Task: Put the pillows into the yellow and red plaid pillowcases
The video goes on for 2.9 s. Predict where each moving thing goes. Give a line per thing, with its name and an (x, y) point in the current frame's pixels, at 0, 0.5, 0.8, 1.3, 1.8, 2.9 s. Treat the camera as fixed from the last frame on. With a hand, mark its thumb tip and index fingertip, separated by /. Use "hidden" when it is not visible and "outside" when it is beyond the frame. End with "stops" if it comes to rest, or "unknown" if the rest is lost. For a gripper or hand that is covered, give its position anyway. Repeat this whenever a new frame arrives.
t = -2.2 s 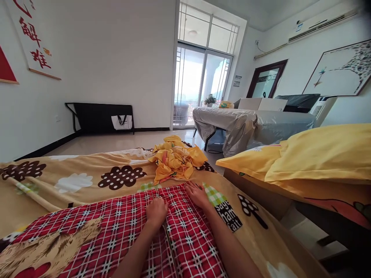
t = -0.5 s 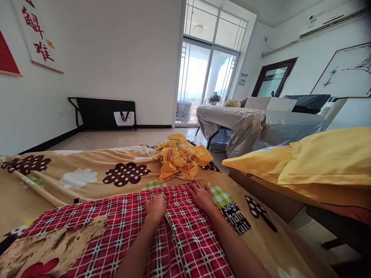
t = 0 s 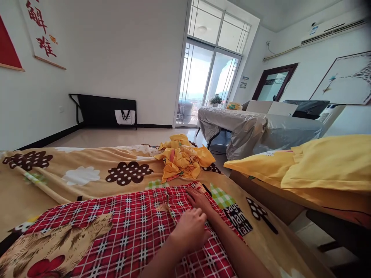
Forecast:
red plaid pillowcase with puppy print: (128, 236) (128, 239) (129, 243) (126, 260) (130, 275) outside
left hand: (205, 229)/(203, 221) (204, 270)/(208, 235) (218, 252)/(208, 232) outside/(223, 273) outside outside/(88, 271)
right hand: (188, 196)/(185, 190) (224, 250)/(216, 230) unknown

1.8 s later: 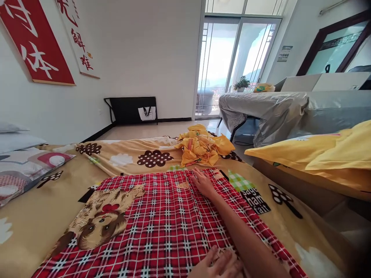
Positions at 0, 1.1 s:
red plaid pillowcase with puppy print: (159, 222) (158, 230)
left hand: outside/(243, 277) (136, 233)/(133, 215)
right hand: (190, 178)/(189, 171) (171, 210)/(166, 198)

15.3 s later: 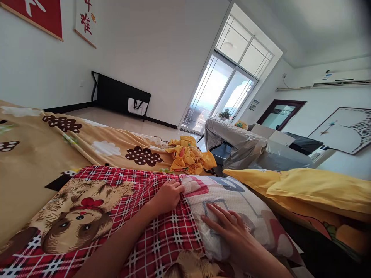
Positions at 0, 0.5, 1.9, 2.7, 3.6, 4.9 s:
red plaid pillowcase with puppy print: (130, 212) (133, 213) (126, 215) (138, 220) (139, 221) (131, 210)
white pillow with pink and grey pattern: (232, 215) (242, 219) (233, 213) (235, 215) (248, 228) (233, 224)
left hand: (180, 195)/(182, 197) (187, 201)/(191, 205) (177, 184)/(182, 185) (203, 233)/(200, 229) (210, 222)/(203, 220) (191, 175)/(186, 171)
right hand: (232, 247)/(201, 218) (202, 227)/(201, 235) (183, 182)/(180, 182) (227, 230)/(215, 211) (225, 248)/(212, 228) (198, 189)/(192, 188)

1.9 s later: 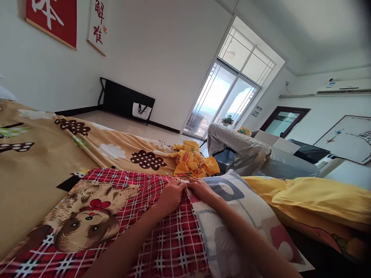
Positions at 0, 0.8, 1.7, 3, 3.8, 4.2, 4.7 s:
red plaid pillowcase with puppy print: (132, 218) (145, 223) (147, 225) (138, 213) (136, 214) (151, 209) (146, 214)
white pillow with pink and grey pattern: (238, 220) (240, 223) (253, 236) (238, 232) (240, 229) (236, 235) (235, 222)
left hand: (182, 189)/(187, 189) (208, 239)/(205, 234) (215, 227)/(208, 226) (195, 180)/(190, 176) (199, 179)/(194, 176) (206, 202)/(203, 200) (227, 273)/(218, 267)
right hand: (188, 187)/(184, 187) (232, 237)/(220, 217) (231, 255)/(217, 235) (202, 194)/(196, 193) (201, 193)/(195, 191) (213, 197)/(208, 189) (229, 243)/(216, 228)

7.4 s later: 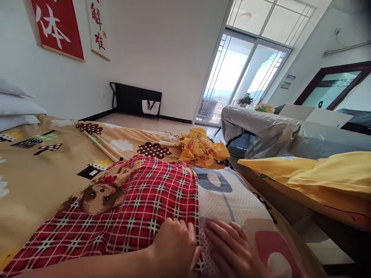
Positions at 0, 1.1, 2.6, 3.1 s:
white pillow with pink and grey pattern: (226, 215) (216, 206) (224, 215) (220, 216)
left hand: (200, 244)/(187, 235) (223, 254)/(216, 252) (201, 167)/(196, 165) (193, 166)/(189, 166)
right hand: (216, 242)/(205, 225) (207, 249)/(202, 236) (202, 176)/(208, 183) (196, 174)/(196, 177)

